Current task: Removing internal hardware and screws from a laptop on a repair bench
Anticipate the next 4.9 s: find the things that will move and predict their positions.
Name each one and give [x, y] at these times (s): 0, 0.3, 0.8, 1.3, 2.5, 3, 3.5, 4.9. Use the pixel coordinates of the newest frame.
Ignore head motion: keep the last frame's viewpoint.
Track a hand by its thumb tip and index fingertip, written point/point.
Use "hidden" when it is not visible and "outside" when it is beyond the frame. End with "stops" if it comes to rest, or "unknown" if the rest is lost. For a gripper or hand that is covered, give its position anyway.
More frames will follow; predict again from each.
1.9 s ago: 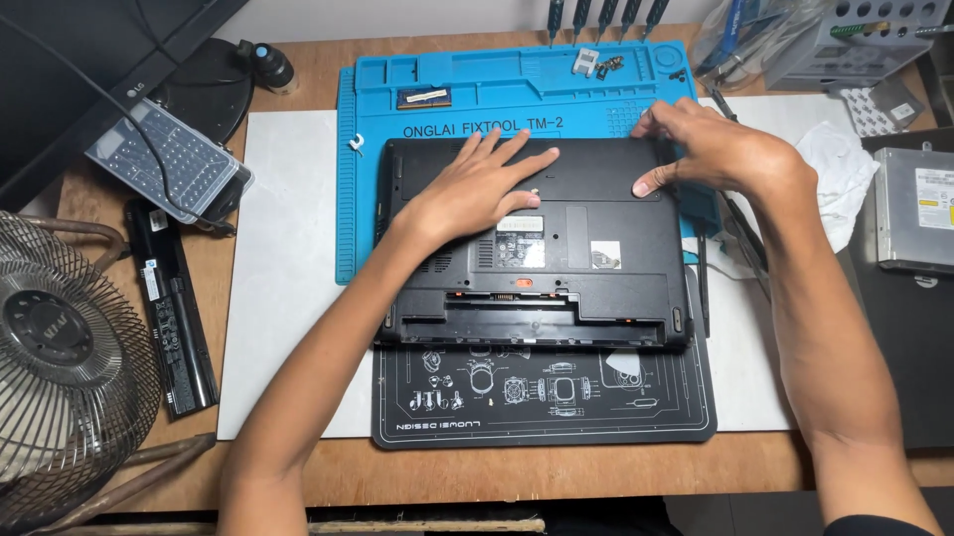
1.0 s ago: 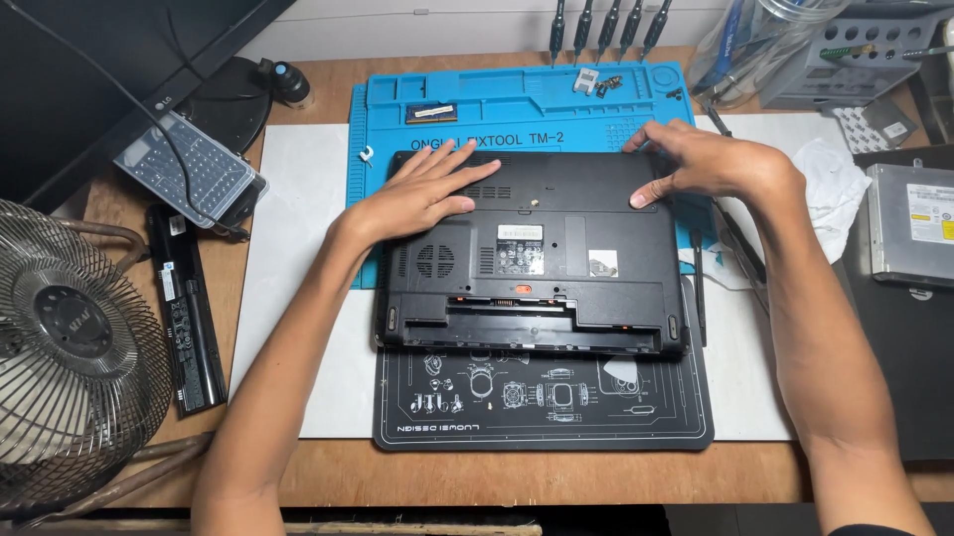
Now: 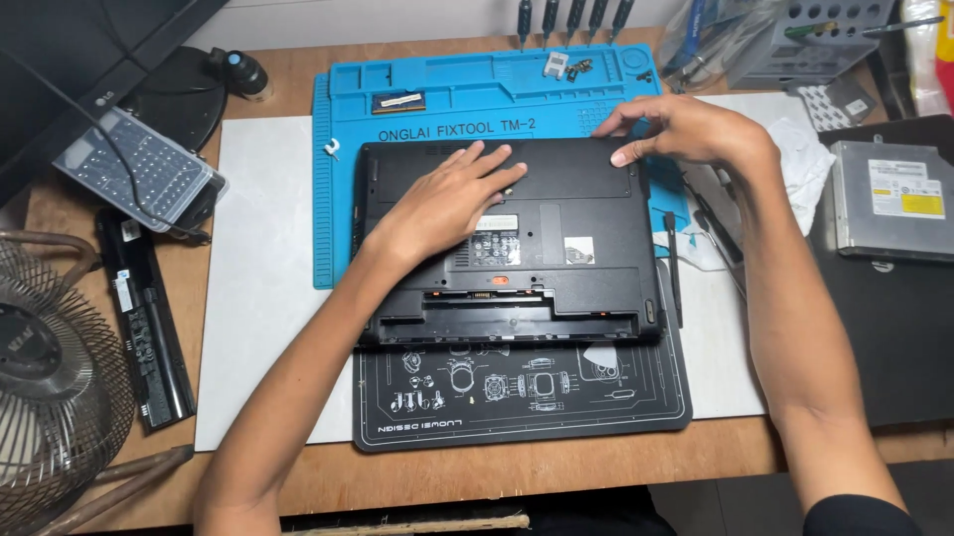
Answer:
long black screwdriver with blue cap: [717, 229] [717, 229] [727, 243] [746, 198] [602, 180] [605, 131] [678, 72] [701, 74]
left hand: [496, 197]/[524, 167] [600, 213]/[628, 189] [570, 228]/[591, 200] [537, 192]/[553, 164] [550, 166]/[545, 168] [526, 134]/[521, 152] [503, 117]/[497, 123] [533, 139]/[518, 133]
right hand: [613, 163]/[599, 140] [664, 155]/[645, 142] [710, 215]/[713, 208] [715, 162]/[724, 163] [576, 192]/[573, 166] [590, 142]/[608, 125] [709, 55]/[758, 36] [732, 56]/outside

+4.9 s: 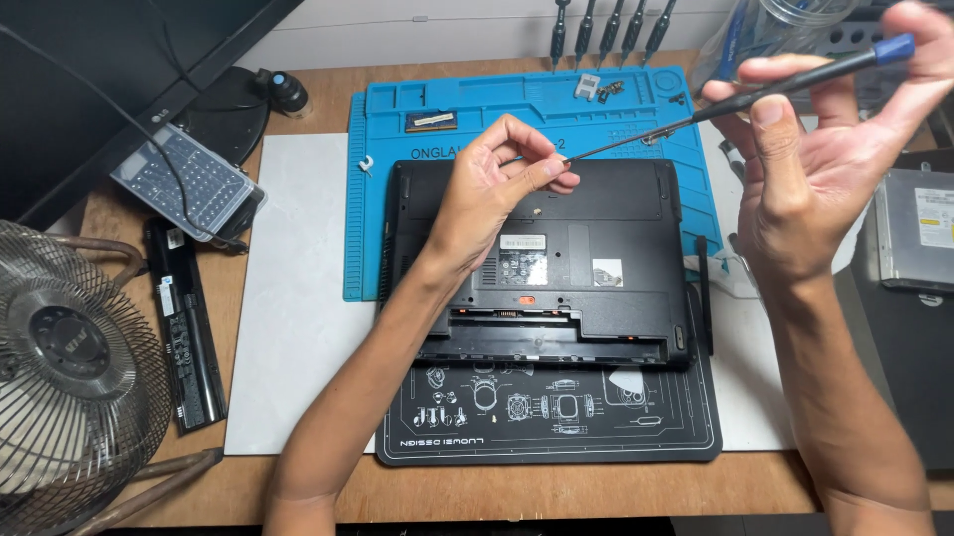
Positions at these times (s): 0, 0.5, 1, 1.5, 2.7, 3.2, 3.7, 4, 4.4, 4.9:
long black screwdriver with blue cap: [736, 104] [742, 117] [728, 124] [728, 128] [723, 136] [722, 140] [715, 134] [678, 149] [678, 142] [733, 119]
left hand: [563, 162]/[548, 156] [599, 250]/[603, 213] [591, 258]/[595, 223] [591, 261]/[594, 224] [588, 261]/[593, 224] [587, 261]/[593, 223] [595, 241]/[597, 218] [611, 211]/[612, 189] [584, 174]/[581, 177] [562, 154]/[564, 164]
right hand: [768, 85]/[898, 24] [747, 104]/[798, 51] [712, 117]/[778, 54] [749, 99]/[778, 68] [735, 117]/[771, 82] [721, 130]/[770, 89] [717, 125]/[778, 78] [682, 141]/[760, 96] [712, 122]/[806, 111] [796, 96]/[909, 87]

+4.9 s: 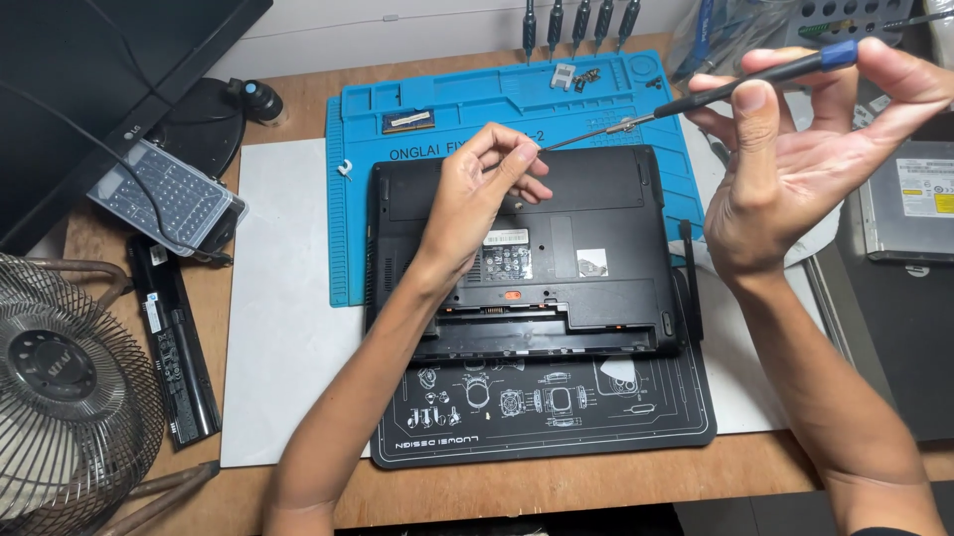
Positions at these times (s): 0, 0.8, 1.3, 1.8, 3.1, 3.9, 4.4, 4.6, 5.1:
long black screwdriver with blue cap: [695, 101] [701, 105] [686, 112] [544, 116] [528, 126] [533, 136] [536, 131] [537, 139] [543, 142]
left hand: [532, 147]/[535, 158] [530, 148]/[531, 160] [522, 147]/[536, 145] [487, 158]/[493, 171] [480, 190]/[489, 181] [457, 188]/[468, 179] [452, 187]/[464, 180] [455, 188]/[466, 181] [463, 192]/[475, 185]
right hand: [756, 74]/[864, 59] [775, 70]/[875, 66] [752, 77]/[883, 58] [573, 80]/[641, 50] [531, 107]/[556, 67] [536, 129]/[554, 97] [550, 107]/[562, 85] [535, 123]/[566, 83] [533, 118]/[580, 77]

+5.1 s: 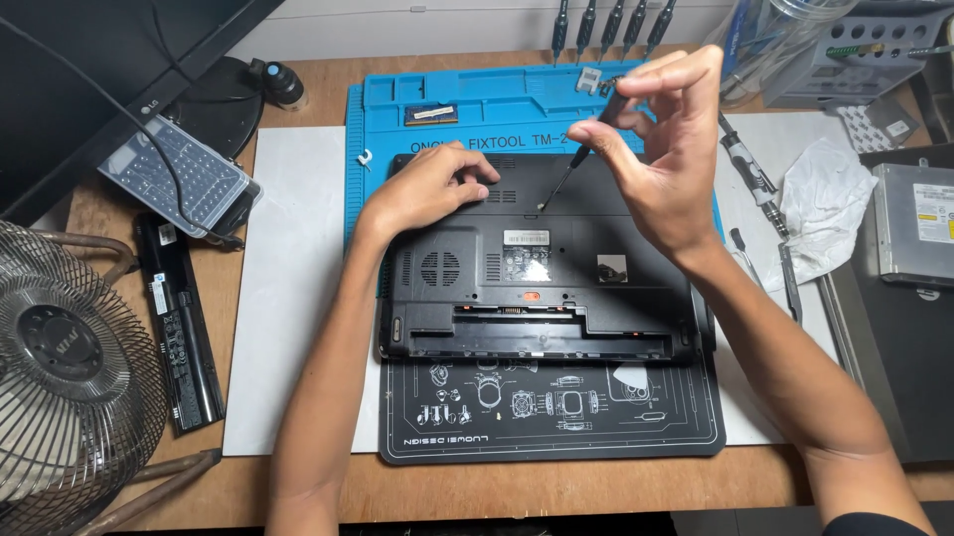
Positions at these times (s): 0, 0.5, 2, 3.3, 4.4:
long black screwdriver with blue cap: [586, 147] [575, 144] [584, 109] [630, 88] [659, 82]
left hand: [485, 192]/[496, 185] [494, 195]/[506, 188] [533, 166]/[541, 153] [517, 148]/[507, 144] [516, 146]/[508, 138]
right hand: [576, 122]/[632, 84] [577, 118]/[609, 94] [587, 89]/[661, 34] [652, 57]/[753, 3] [701, 46]/[816, 12]

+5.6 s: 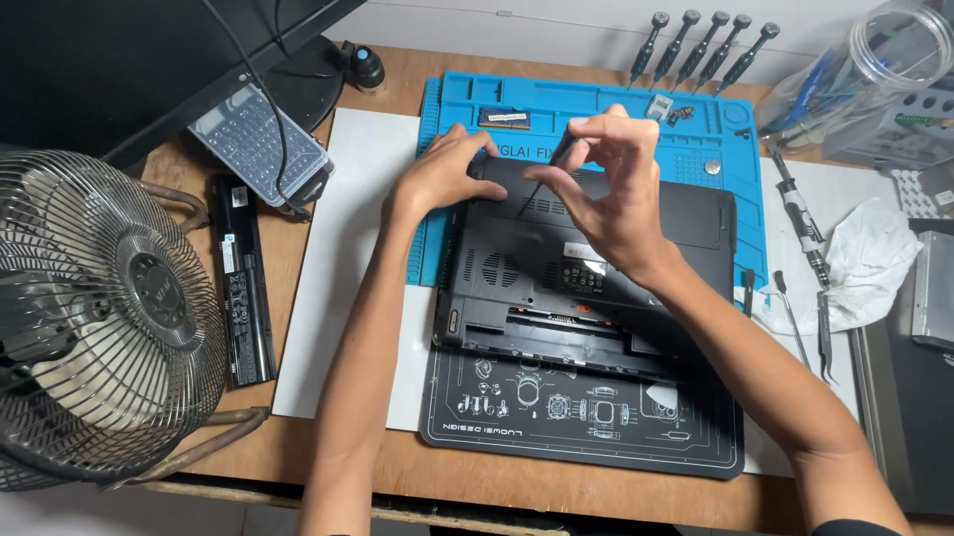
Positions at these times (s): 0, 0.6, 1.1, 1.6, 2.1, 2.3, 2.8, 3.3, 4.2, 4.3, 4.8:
long black screwdriver with blue cap: [552, 164] [537, 155] [555, 158] [557, 161] [548, 154] [547, 155] [549, 161] [613, 157] [686, 109] [696, 101] [724, 165]
left hand: [501, 199]/[494, 157] [514, 215]/[506, 162] [511, 216]/[506, 162] [512, 216]/[507, 163] [512, 216]/[507, 164] [513, 216]/[505, 165] [512, 215]/[507, 164] stops
right hand: [536, 169]/[579, 127] [544, 144]/[556, 114] [545, 149]/[593, 121] [543, 150]/[598, 125] [557, 139]/[582, 115] [552, 145]/[572, 119] [549, 147]/[576, 120] [616, 147]/[657, 98] [698, 118]/[696, 102] [709, 108]/[731, 61] [729, 152]/[797, 120]

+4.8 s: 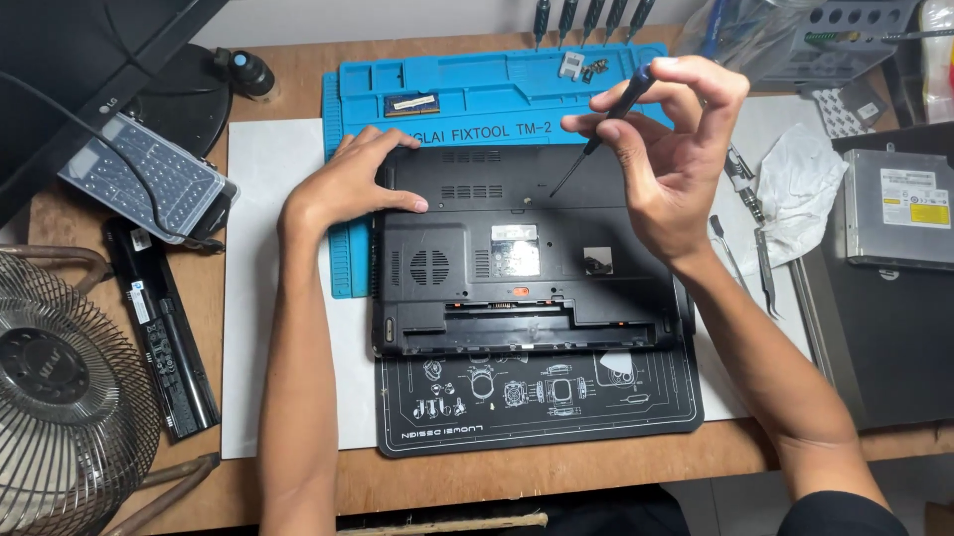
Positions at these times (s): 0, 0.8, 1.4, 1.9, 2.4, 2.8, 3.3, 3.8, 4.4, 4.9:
long black screwdriver with blue cap: [604, 131] [573, 151] [554, 150] [561, 150] [555, 156] [553, 161] [556, 164] [556, 171] [573, 137] [607, 105]
left hand: [423, 207]/[417, 150] [473, 175]/[480, 146] [558, 179]/[567, 180] [553, 162]/[562, 175] [551, 168]/[557, 169] [558, 174]/[561, 169] [571, 186]/[560, 174] [573, 191]/[561, 173] [521, 206]/[523, 189] [516, 190]/[512, 197]
right hand: [609, 115]/[660, 73] [566, 142]/[627, 111] [533, 158]/[586, 119] [551, 164]/[591, 134] [569, 148]/[582, 127] [549, 150]/[568, 131] [534, 183]/[579, 141] [549, 163]/[587, 141] [569, 143]/[622, 89] [638, 82]/[705, 33]

